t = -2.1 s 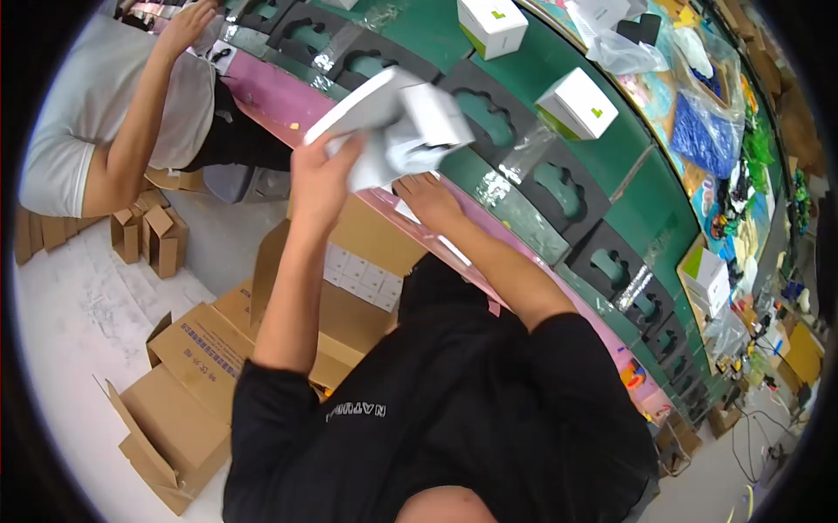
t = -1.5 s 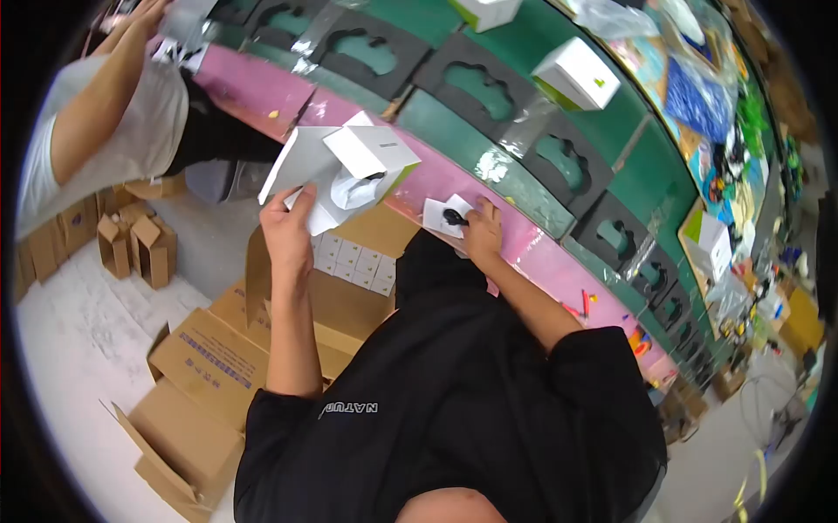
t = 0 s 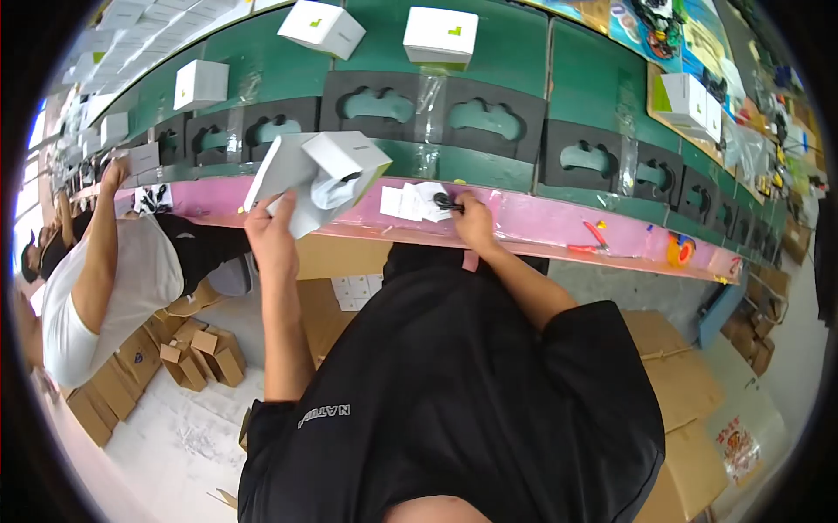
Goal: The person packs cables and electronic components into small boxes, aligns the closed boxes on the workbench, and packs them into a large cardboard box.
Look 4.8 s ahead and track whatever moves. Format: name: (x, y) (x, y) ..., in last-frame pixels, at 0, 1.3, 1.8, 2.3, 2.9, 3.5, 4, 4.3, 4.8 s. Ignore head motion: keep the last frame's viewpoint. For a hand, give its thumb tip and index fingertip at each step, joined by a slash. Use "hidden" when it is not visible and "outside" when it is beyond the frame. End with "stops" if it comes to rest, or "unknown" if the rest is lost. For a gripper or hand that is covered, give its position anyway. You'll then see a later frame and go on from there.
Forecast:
white product box with green logo: (325, 177) (447, 115) (468, 131) (454, 131) (454, 134) (461, 130) (459, 134) (462, 131) (478, 147)
coiled black cable: (446, 203) hidden hidden (439, 145) hidden hidden hidden hidden hidden
white paper leaflet: (429, 201) hidden hidden (453, 138) hidden hidden hidden hidden hidden
left hand: (289, 195)/(291, 189) (416, 140)/(419, 124) (416, 138)/(425, 117) (397, 124)/(406, 104) (446, 160)/(400, 136) (487, 161)/(458, 138) (447, 179)/(416, 145) (440, 159)/(432, 136) (472, 176)/(447, 124)
right hand: (454, 211)/(458, 202) (440, 143)/(436, 132) (446, 151)/(446, 146) (484, 133)/(491, 109) (469, 139)/(478, 110) (483, 116)/(456, 94) (483, 170)/(444, 149) (486, 169)/(447, 148) (498, 195)/(462, 154)

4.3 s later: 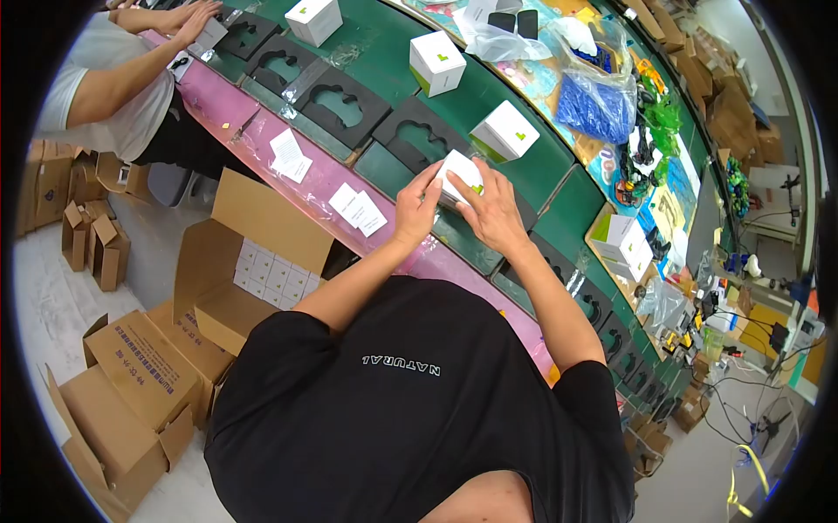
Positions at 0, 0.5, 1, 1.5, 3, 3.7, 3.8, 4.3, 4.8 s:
white product box with green logo: (457, 178) (460, 195) (602, 234) (634, 269) (660, 249) stops
white product box with green logo: (504, 132) (504, 132) (504, 132) (539, 155) (481, 99) stops
black electronic device: hidden hidden hidden hidden (497, 31) (487, 102) (482, 100) (532, 121) (500, 98)
translucent white plastic bag: hidden hidden hidden hidden (487, 49) (502, 61) (496, 60) (535, 60) (484, 46)
left hand: (439, 180)/(440, 166) (451, 205)/(455, 163) (531, 157)/(515, 104) (564, 178)/(596, 136) (411, 34)/(414, 35) (496, 52)/(504, 60) (493, 57)/(492, 53) (483, 94)/(491, 106) (487, 52)/(523, 71)
right hand: (463, 205)/(450, 174) (457, 232)/(454, 186) (609, 251)/(646, 248) (645, 265)/(658, 267) (492, 39)/(506, 31) (500, 109)/(511, 84) (480, 120)/(498, 86) (533, 132)/(550, 103) (518, 102)/(540, 86)

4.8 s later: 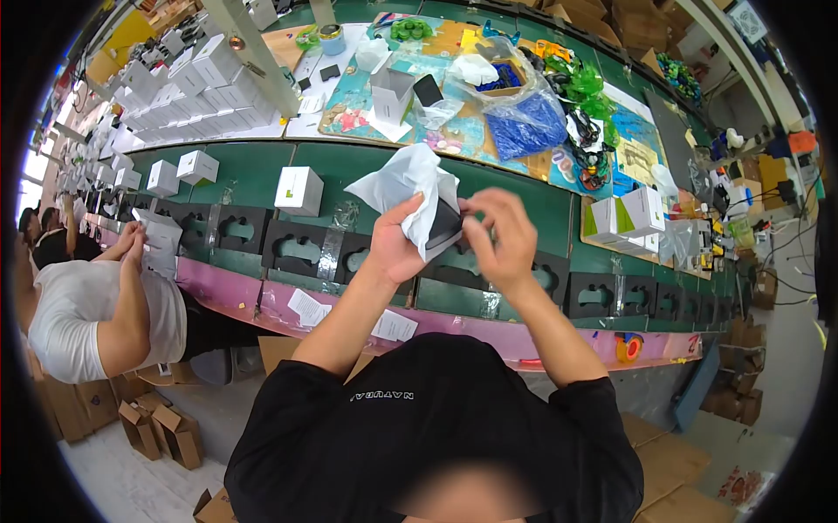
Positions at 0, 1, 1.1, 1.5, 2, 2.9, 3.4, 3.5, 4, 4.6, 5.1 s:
black electronic device: (444, 224) (445, 230) (453, 225) (578, 209) (579, 231) hidden hidden hidden hidden hidden hidden
translucent white plastic bag: (409, 187) (431, 193) (432, 184) (553, 192) (548, 216) (445, 284) (443, 282) (444, 278) (438, 277) (444, 279) (449, 283)
white product box with green logo: (390, 94) (390, 94) (390, 94) (392, 97) (364, 159) (455, 264) (460, 269) (459, 268) (450, 270) (453, 269) (445, 272)
left hand: (413, 193)/(448, 186) (413, 188)/(441, 181) (423, 189)/(452, 189) (394, 80)/(383, 99) (346, 165)/(342, 171) (426, 284)/(418, 260) (425, 280)/(419, 256) (424, 280)/(420, 257) (420, 270)/(419, 250) (438, 272)/(424, 252) (432, 275)/(425, 252)
right hand: (458, 228)/(466, 203) (457, 233)/(440, 197) (464, 226)/(448, 199) (571, 202)/(574, 204) (579, 223)/(576, 213) (459, 267)/(469, 277) (443, 282)/(457, 268) (448, 282)/(464, 258) (461, 279)/(477, 257) (466, 288)/(474, 259) (469, 286)/(481, 266)

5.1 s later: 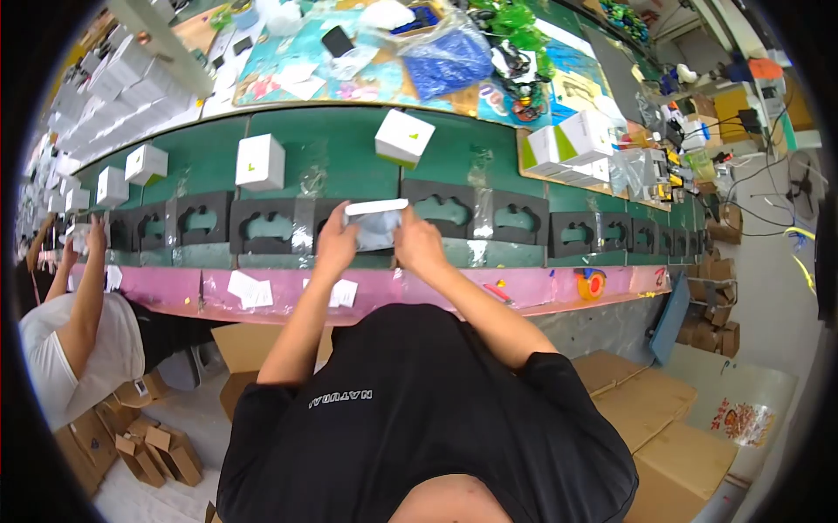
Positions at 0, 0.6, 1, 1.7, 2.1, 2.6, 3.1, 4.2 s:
translucent white plastic bag: (376, 231) hidden hidden (266, 359) (268, 359) (264, 341) (344, 226) hidden
white product box with green logo: (376, 224) (387, 208) (377, 204) (271, 327) (263, 328) (274, 311) (333, 229) (316, 221)
coiled black cable: hidden hidden hidden (333, 293) (323, 293) (320, 296) (407, 225) (346, 222)
white paper leaflet: (343, 293) (343, 293) (343, 293) (343, 293) (342, 282) (356, 283) (406, 231) (347, 221)
left hand: (356, 226)/(348, 204) (349, 239)/(345, 217) (343, 236)/(339, 221) (264, 361)/(256, 351) (260, 361)/(250, 345) (257, 348)/(247, 336) (324, 239)/(318, 222) (333, 228)/(317, 203)
right hand: (396, 231)/(406, 209) (519, 50)/(530, 49) (539, 41)/(541, 42) (344, 295)/(341, 289) (329, 287)/(323, 279) (329, 296)/(323, 285) (408, 230)/(406, 211) (374, 206)/(370, 187)

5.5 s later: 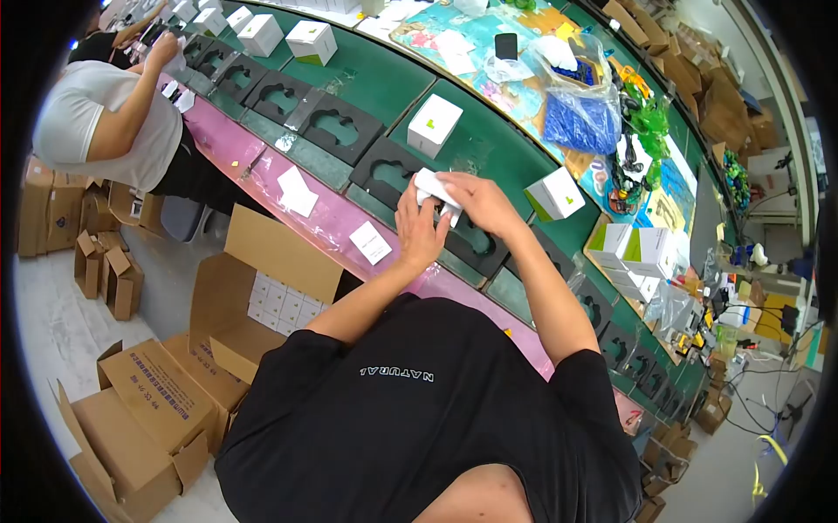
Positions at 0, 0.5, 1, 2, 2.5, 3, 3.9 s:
white product box with green logo: (555, 195) (555, 195) (555, 195) (555, 195) (520, 172) (518, 168) (537, 160)
white product box with green logo: (437, 196) (436, 198) (441, 203) (490, 154) (497, 153) (501, 156) (513, 145)
white product box with green logo: (433, 126) (433, 126) (433, 126) (466, 141) (467, 128) (469, 137) (484, 134)
white product box with green logo: (312, 42) (312, 42) (312, 42) (312, 42) (312, 42) (338, 53) (458, 107)
left hand: (447, 217)/(436, 196) (417, 218)/(409, 207) (427, 202)/(426, 181) (457, 169)/(491, 116) (470, 162)/(500, 123) (354, 40)/(316, 20) (460, 141)/(485, 102)
right hand: (447, 193)/(441, 174) (444, 219)/(431, 192) (440, 240)/(436, 196) (519, 166)/(563, 142) (513, 163)/(539, 154) (498, 195)/(528, 141) (508, 180)/(540, 134)

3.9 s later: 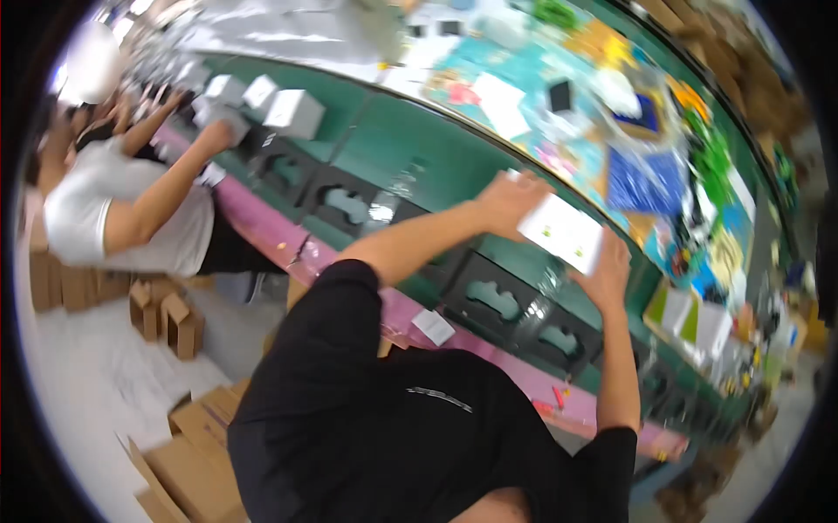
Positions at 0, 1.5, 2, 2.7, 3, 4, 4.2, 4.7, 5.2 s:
white product box with green logo: (604, 255) (618, 266) (622, 273) (620, 357) (544, 428) (326, 394) (303, 362) (293, 350) (307, 333)
white product box with green logo: (579, 241) (598, 251) (601, 257) (598, 343) (515, 427) (323, 401) (302, 370) (292, 361) (306, 342)
white product box with green logo: (546, 221) (564, 231) (568, 237) (562, 305) (477, 410) (326, 403) (305, 374) (296, 369) (309, 350)
white product box with green logo: (516, 194) (532, 210) (534, 215) (508, 285) (434, 409) (325, 413) (305, 385) (298, 381) (309, 361)
white product box with green logo: (295, 114) (497, 190) (500, 194) (453, 213) (394, 368) (332, 412) (314, 381) (307, 382) (316, 362)
left hand: (522, 241)/(547, 190) (490, 223)/(539, 173) (505, 233)/(540, 177) (477, 340)/(486, 290) (424, 441)/(401, 429) (325, 428)/(302, 419) (309, 398)/(286, 393) (302, 395)/(279, 390) (313, 375)/(292, 370)
right hand: (573, 274)/(607, 224) (591, 288)/(620, 238) (596, 292)/(628, 240) (605, 338)/(632, 295) (548, 414)/(532, 395) (344, 394)/(311, 385) (317, 363)/(288, 357) (306, 355)/(280, 347) (320, 338)/(295, 331)

